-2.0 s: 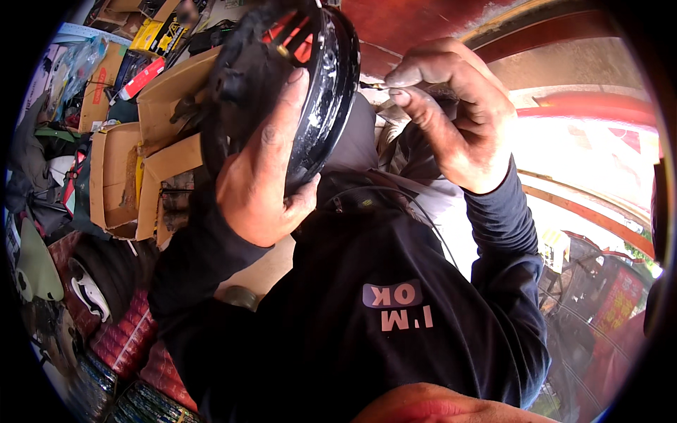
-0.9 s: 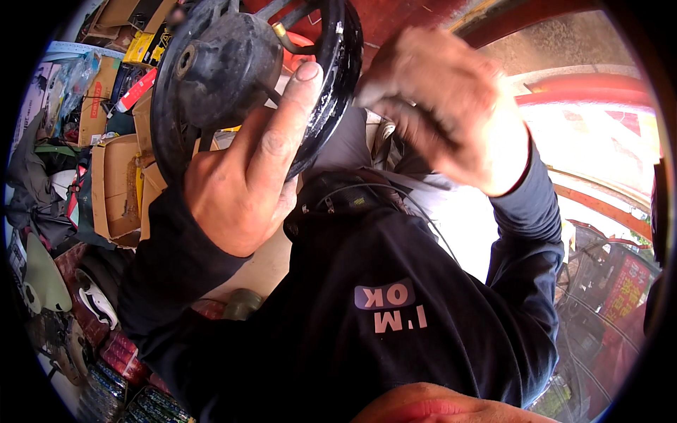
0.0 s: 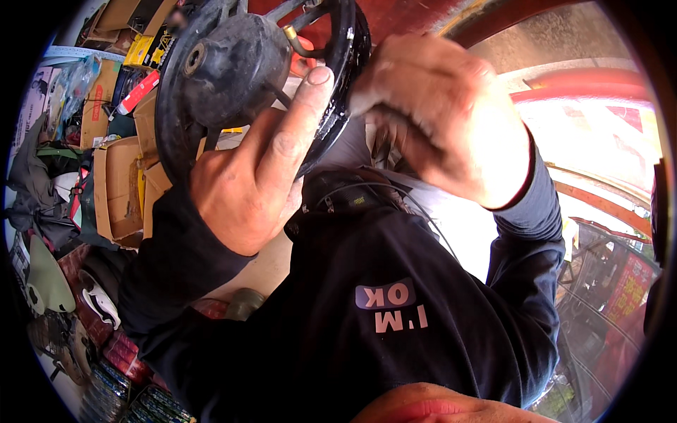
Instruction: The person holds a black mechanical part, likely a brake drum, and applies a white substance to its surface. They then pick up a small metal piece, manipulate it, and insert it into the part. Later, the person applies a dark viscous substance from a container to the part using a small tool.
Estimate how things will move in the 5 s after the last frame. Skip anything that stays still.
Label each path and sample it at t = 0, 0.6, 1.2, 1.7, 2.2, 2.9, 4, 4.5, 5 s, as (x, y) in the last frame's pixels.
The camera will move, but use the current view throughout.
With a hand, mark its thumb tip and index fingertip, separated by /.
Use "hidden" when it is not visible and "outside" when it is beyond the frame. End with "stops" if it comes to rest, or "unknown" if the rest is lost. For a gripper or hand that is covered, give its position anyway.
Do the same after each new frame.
black spoked wheel rim: (261, 76) (264, 76) (264, 74) (269, 75) (272, 75) (275, 76) (277, 75) (282, 76) hidden
small metal scraping tool: hidden hidden (363, 105) (370, 87) (380, 71) (376, 86) (392, 53) (387, 10) (387, 77)
left hand: (273, 174)/(310, 81) (272, 174)/(309, 79) (287, 149)/(334, 73) (286, 148)/(337, 76) (286, 158)/(331, 76) (284, 174)/(292, 82) (279, 177)/(286, 90) (282, 180)/(294, 93) unknown
right hand: (388, 113)/(367, 102) (384, 107)/(362, 101) (382, 114)/(379, 103) (386, 91)/(388, 93) (403, 74)/(404, 66) (400, 93)/(402, 93) (419, 61)/(423, 59) (411, 16)/(418, 12) (406, 76)/(407, 66)

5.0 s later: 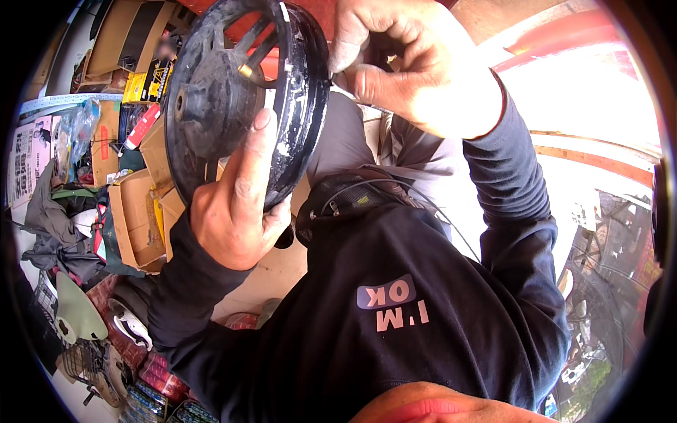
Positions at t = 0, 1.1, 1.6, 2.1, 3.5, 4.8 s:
small metal scraping tool: (335, 81) (338, 72) (335, 99) (340, 73) (335, 35) (335, 60)
right hand: (356, 75)/(351, 65) (366, 92)/(351, 70) (361, 115)/(345, 102) (367, 82)/(357, 71) (365, 42)/(367, 36) (356, 44)/(358, 34)

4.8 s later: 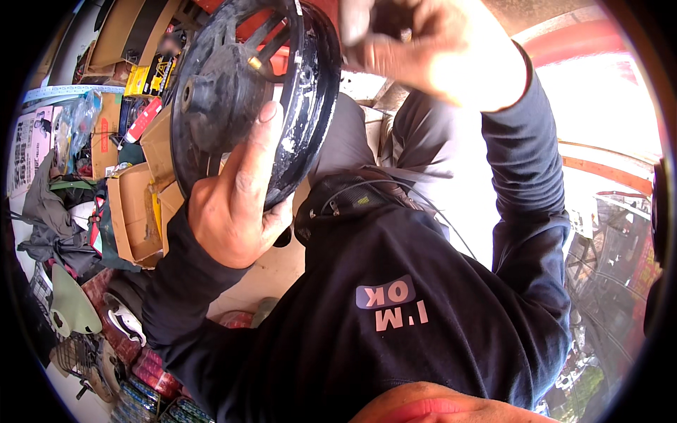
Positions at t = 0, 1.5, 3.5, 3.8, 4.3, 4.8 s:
small metal scraping tool: (345, 59) (345, 89) (333, 23) (334, 29) (334, 48) (340, 60)
right hand: (366, 44)/(369, 34) (375, 73)/(365, 70) (352, 27)/(356, 17) (354, 39)/(352, 25) (357, 53)/(359, 40) (360, 50)/(362, 39)

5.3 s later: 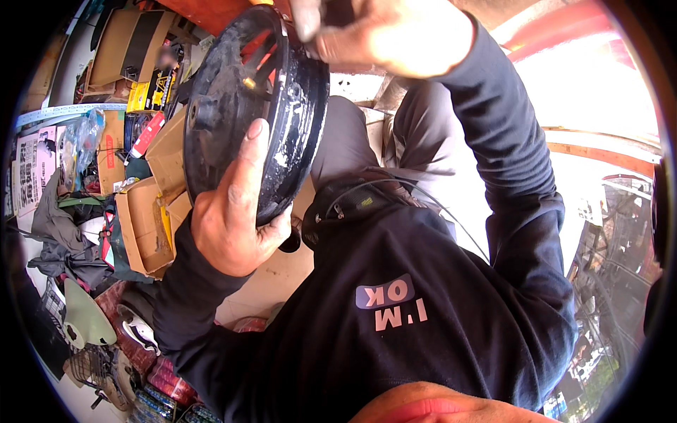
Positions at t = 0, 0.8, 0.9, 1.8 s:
small metal scraping tool: (310, 48) (309, 45) (309, 47) (321, 25)
right hand: (329, 44)/(327, 35) (327, 39)/(335, 28) (331, 47)/(336, 39) (332, 20)/(337, 12)

